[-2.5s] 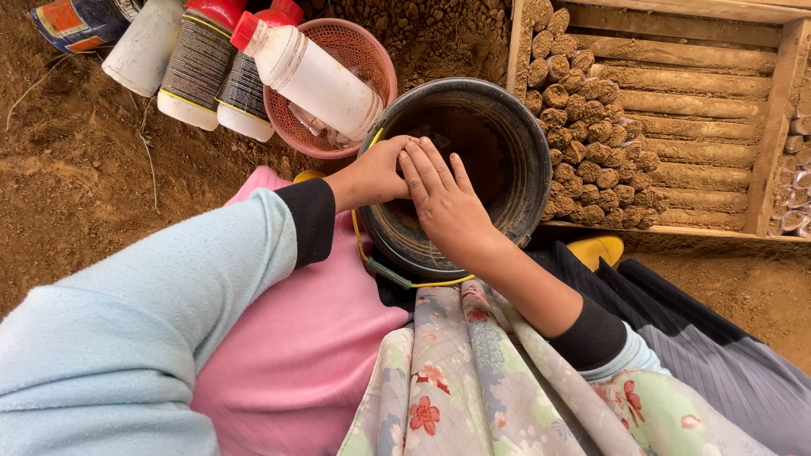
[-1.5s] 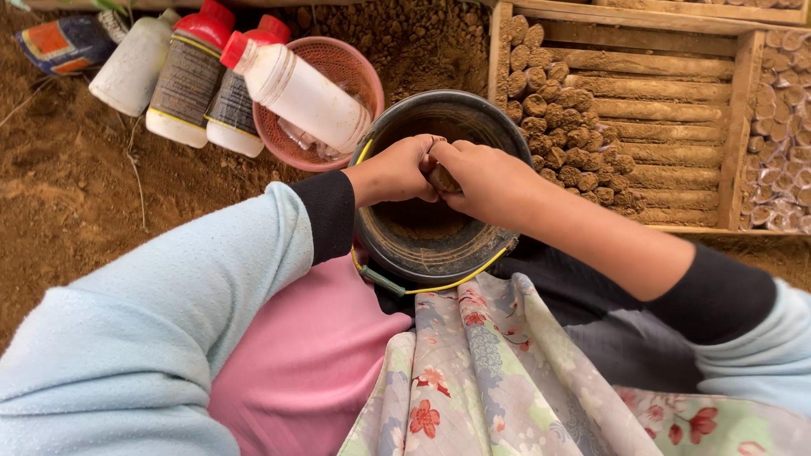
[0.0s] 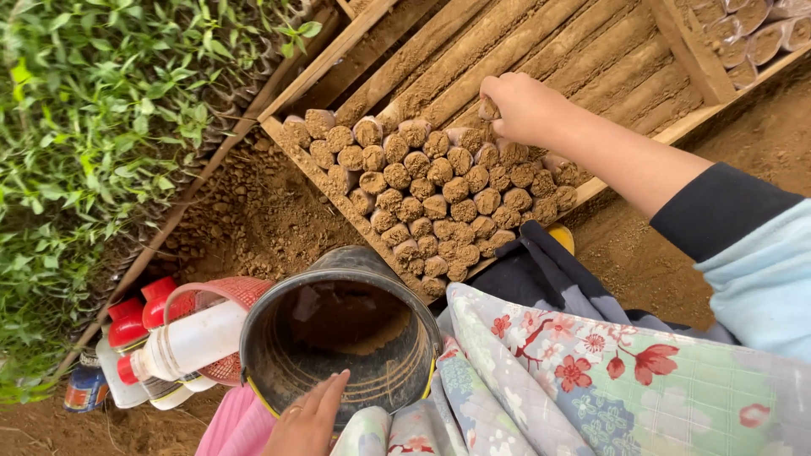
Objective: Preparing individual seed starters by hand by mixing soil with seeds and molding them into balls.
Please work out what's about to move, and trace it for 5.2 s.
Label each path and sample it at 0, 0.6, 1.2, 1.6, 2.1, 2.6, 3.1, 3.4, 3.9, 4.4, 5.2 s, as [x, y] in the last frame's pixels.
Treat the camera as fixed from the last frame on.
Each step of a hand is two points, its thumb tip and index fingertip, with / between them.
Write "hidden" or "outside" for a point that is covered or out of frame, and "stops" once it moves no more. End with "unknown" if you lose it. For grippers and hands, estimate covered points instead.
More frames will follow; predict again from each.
soil-filled small plastic seedling bag: [489, 109] [493, 128] [493, 132] [494, 134] [493, 134] [498, 132] [500, 132] [503, 137] [481, 141] hidden hidden
left hand: [327, 430]/[340, 373] [339, 409]/[345, 363] [335, 411]/[344, 365] [338, 412]/[347, 368] [340, 412]/[346, 367] [344, 412]/[350, 365] [347, 411]/[352, 366] [351, 411]/[354, 366] [357, 424]/[352, 370] [295, 434]/[284, 384] [261, 417]/[264, 397]
right hand: [505, 120]/[492, 104] [524, 139]/[490, 117] [511, 147]/[487, 119] [495, 123]/[498, 116] [496, 138]/[503, 118] [500, 147]/[504, 118] [493, 145]/[505, 112] [493, 132]/[507, 111] [485, 123]/[489, 112] [395, 291]/[390, 285] [364, 231]/[341, 215]

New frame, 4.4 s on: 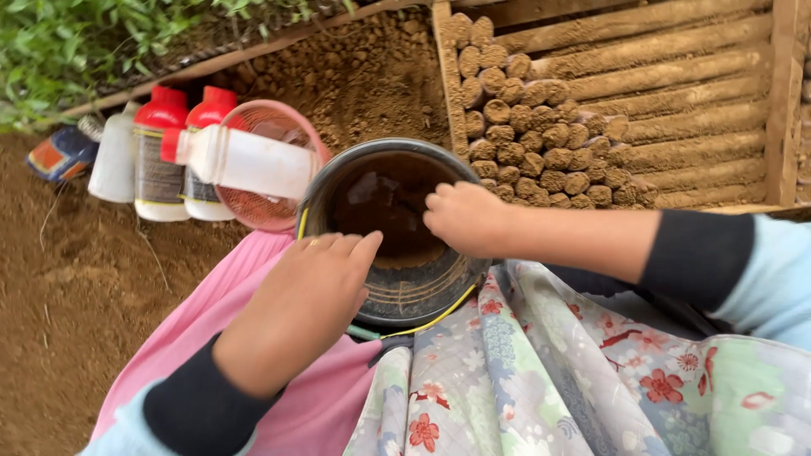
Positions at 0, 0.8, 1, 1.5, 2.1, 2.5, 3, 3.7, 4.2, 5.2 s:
small clear plastic seedling bag: hidden hidden hidden hidden [415, 157] [392, 188] [388, 183] stops
left hand: [358, 285]/[374, 234] [318, 260]/[329, 244] [338, 259]/[341, 240] [343, 259]/[344, 234] [363, 215]/[367, 199] [380, 194]/[379, 163] [376, 194]/[382, 171] [375, 189]/[389, 184] [375, 182]/[374, 193] [365, 179]/[379, 179]
right hand: [447, 229]/[444, 221] [425, 172]/[413, 148] [422, 163]/[420, 154] [427, 167]/[427, 153] [422, 155]/[428, 159] [401, 184]/[405, 187] [405, 186]/[402, 189] [408, 176]/[409, 182] [403, 189]/[404, 192] [409, 188]/[409, 182]

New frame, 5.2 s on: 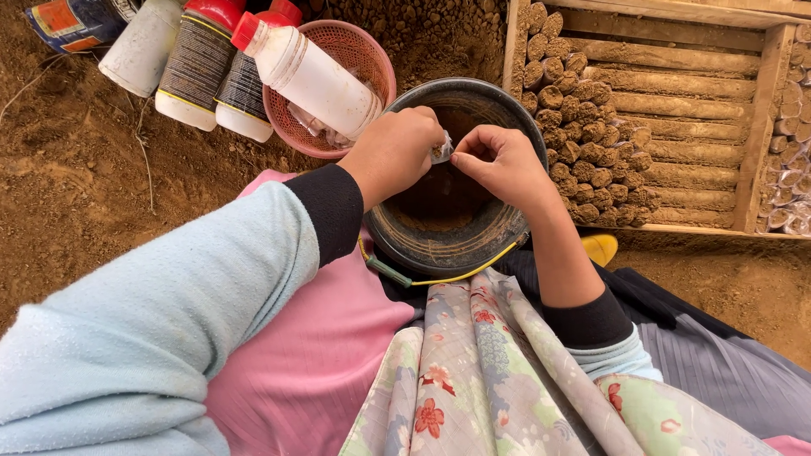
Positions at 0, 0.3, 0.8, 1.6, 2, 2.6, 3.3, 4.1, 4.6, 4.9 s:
small clear plastic seedling bag: [441, 149] [438, 151] [438, 153] [406, 174] [403, 182] [399, 188] [398, 186] stops
left hand: [421, 142]/[432, 147] [419, 145]/[434, 145] [424, 162]/[431, 146] [394, 184]/[404, 170] [391, 192]/[396, 180] [388, 194]/[381, 183] [386, 195]/[390, 183] [388, 193]/[400, 180] stops
right hand: [459, 163]/[460, 158] [471, 159]/[469, 153] [442, 207]/[443, 201] [445, 229]/[436, 228] [429, 207]/[418, 197] [411, 201]/[400, 178] [418, 199]/[405, 170] [440, 225]/[433, 223] [426, 201]/[419, 192] [418, 189]/[408, 163]

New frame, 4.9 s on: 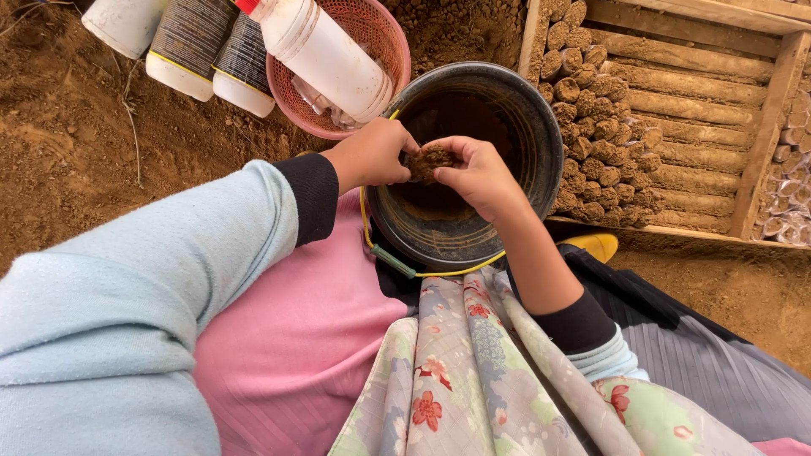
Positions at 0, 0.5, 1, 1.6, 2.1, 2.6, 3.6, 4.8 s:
small clear plastic seedling bag: [416, 166] [414, 169] [415, 171] [432, 155] [430, 160] [428, 170] [426, 173] [430, 180]
left hand: [401, 174]/[415, 160] [402, 175]/[415, 165] [401, 177]/[421, 169] [422, 188]/[439, 139] [422, 177]/[439, 145] [420, 183]/[445, 152] [416, 187]/[442, 162] [418, 208]/[437, 184]
right hand: [435, 177]/[425, 149] [431, 183]/[413, 151] [431, 187]/[418, 175] [449, 175]/[446, 166] [451, 185]/[444, 175] [448, 184]/[437, 176] [450, 190]/[447, 189] [442, 225]/[433, 216]

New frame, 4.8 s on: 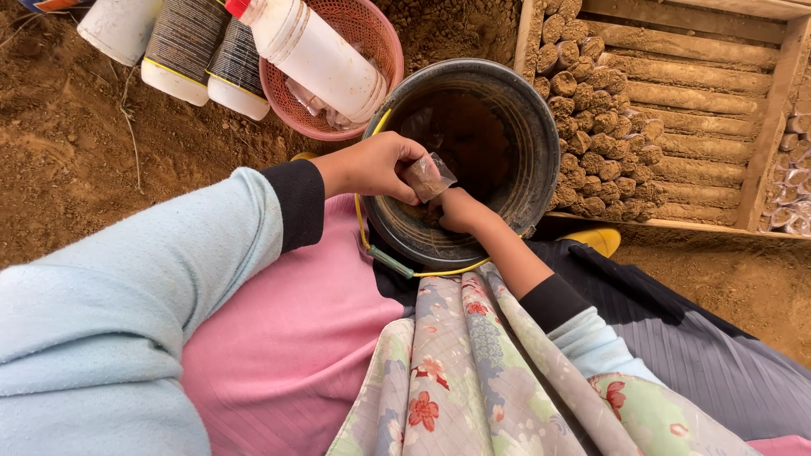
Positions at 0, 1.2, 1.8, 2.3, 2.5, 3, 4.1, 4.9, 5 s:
left hand: [416, 204]/[435, 180] [413, 206]/[439, 178] [413, 206]/[435, 183] [416, 205]/[443, 180] [417, 205]/[442, 182] [409, 195]/[441, 164] [405, 188]/[432, 160] [406, 195]/[414, 176] [407, 195]/[413, 177]
right hand: [443, 220]/[433, 211] [458, 194]/[443, 183] [453, 202]/[431, 181] [462, 207]/[433, 186] [460, 206]/[432, 184] [485, 157]/[473, 138] [444, 198]/[436, 185] [436, 179]/[417, 169] [434, 181]/[415, 171]

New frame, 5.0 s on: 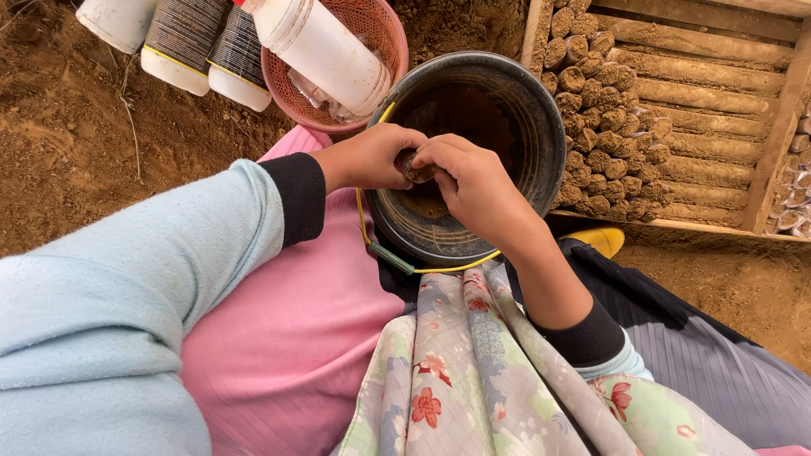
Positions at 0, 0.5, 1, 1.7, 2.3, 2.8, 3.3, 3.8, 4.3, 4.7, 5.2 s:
small clear plastic seedling bag: [416, 165] [419, 166] [418, 165] [423, 172] [419, 172] [420, 169] [416, 169] [416, 168] [403, 150] [400, 147] [427, 164]
left hand: [408, 189]/[415, 171] [410, 191]/[428, 169] [405, 193]/[430, 163] [408, 194]/[435, 168] [408, 194]/[432, 169] [407, 190]/[432, 166] [404, 189]/[423, 166] [404, 190]/[414, 168] [412, 178]/[434, 131] [407, 169]/[428, 116] [411, 176]/[439, 136]
right hand: [437, 174]/[418, 164] [456, 175]/[429, 165] [456, 186]/[423, 173] [481, 158]/[459, 160] [411, 209]/[424, 199] [438, 182]/[436, 172] [446, 176]/[428, 163] [440, 180]/[416, 158] [449, 206]/[413, 131] [424, 194]/[401, 139] [412, 193]/[424, 116]

